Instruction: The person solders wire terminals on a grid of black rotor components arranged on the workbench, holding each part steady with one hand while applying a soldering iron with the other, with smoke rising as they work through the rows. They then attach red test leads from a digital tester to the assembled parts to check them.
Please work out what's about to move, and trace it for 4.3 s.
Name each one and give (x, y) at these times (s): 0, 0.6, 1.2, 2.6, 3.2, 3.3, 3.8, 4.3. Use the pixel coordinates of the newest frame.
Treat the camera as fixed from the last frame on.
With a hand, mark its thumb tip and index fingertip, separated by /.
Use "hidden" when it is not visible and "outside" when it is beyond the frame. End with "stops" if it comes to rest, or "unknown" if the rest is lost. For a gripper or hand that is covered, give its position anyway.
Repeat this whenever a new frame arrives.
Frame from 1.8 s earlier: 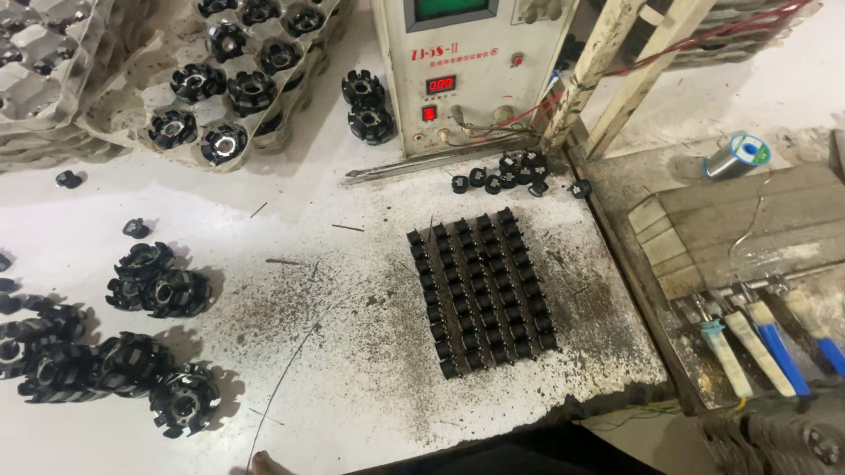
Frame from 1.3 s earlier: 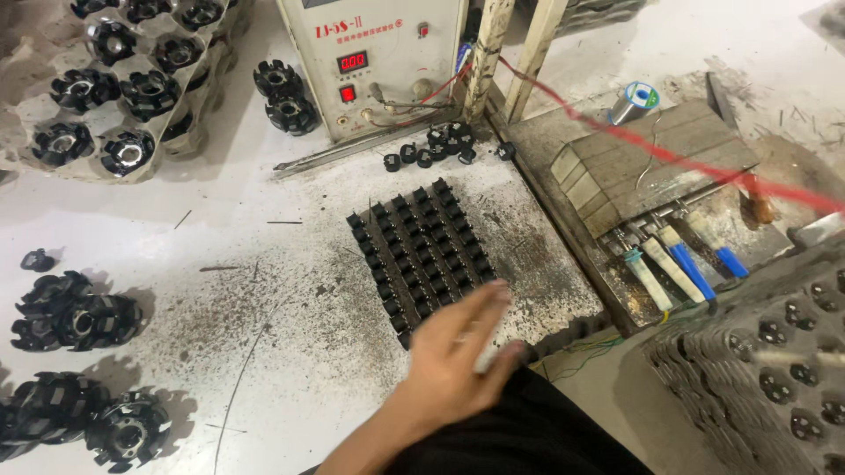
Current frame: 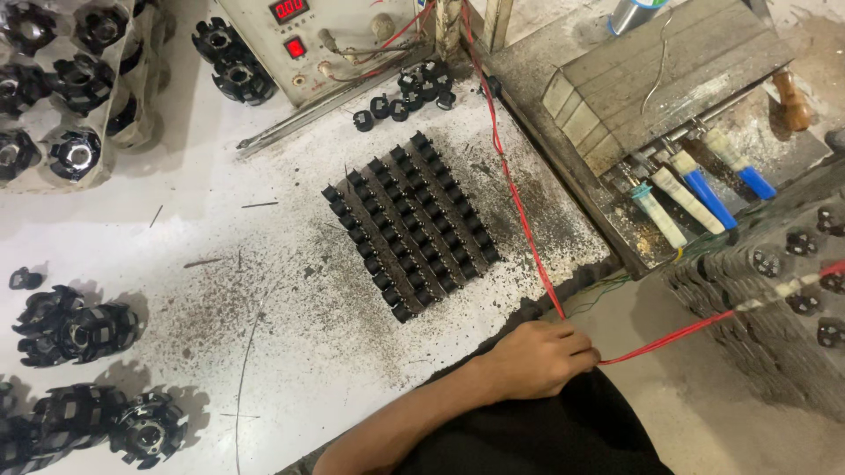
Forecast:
red test leads with taped twin probes: (673, 336) (613, 232) (605, 248) (562, 249) stops
left hand: (572, 370)/(585, 360) (569, 359)/(576, 350) stops
right hand: (804, 211)/(795, 200) (573, 230)/(565, 221) (572, 247)/(558, 233) (534, 241)/(530, 228) (534, 241)/(535, 234) stops

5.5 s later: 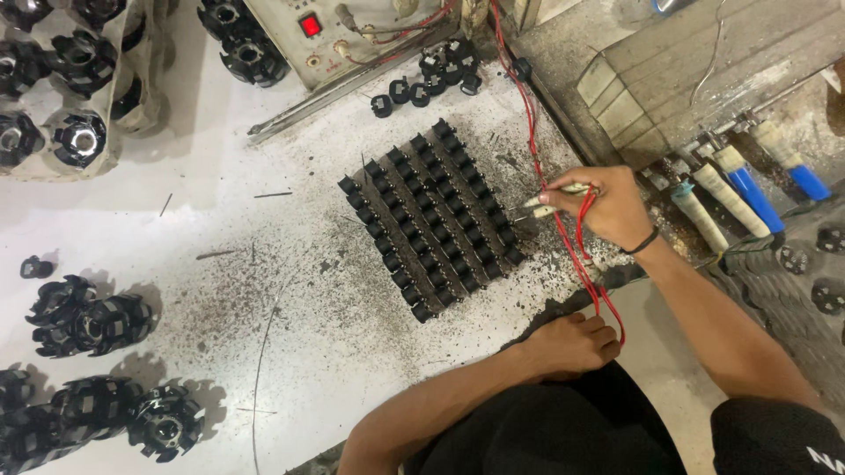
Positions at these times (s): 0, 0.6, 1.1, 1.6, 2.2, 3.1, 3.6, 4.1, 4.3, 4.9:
red test leads with taped twin probes: (584, 211) (580, 193) (577, 191) (568, 200) (561, 181) (553, 152) (547, 142) (531, 127) (521, 112) (501, 125)
left hand: (593, 360)/(606, 347) (596, 362)/(612, 346) (594, 363)/(608, 348) (592, 362)/(611, 349) (597, 361)/(619, 342) (605, 356)/(630, 337) (610, 353)/(644, 330) (612, 363)/(641, 322) (614, 361)/(635, 312) (615, 364)/(639, 317)
right hand: (547, 200)/(552, 192) (537, 182)/(542, 172) (530, 178)/(534, 168) (521, 186)/(526, 175) (511, 166)/(515, 157) (494, 135)/(499, 126) (483, 125)/(488, 114) (464, 110)/(469, 100) (453, 92)/(458, 84) (437, 111)/(443, 100)

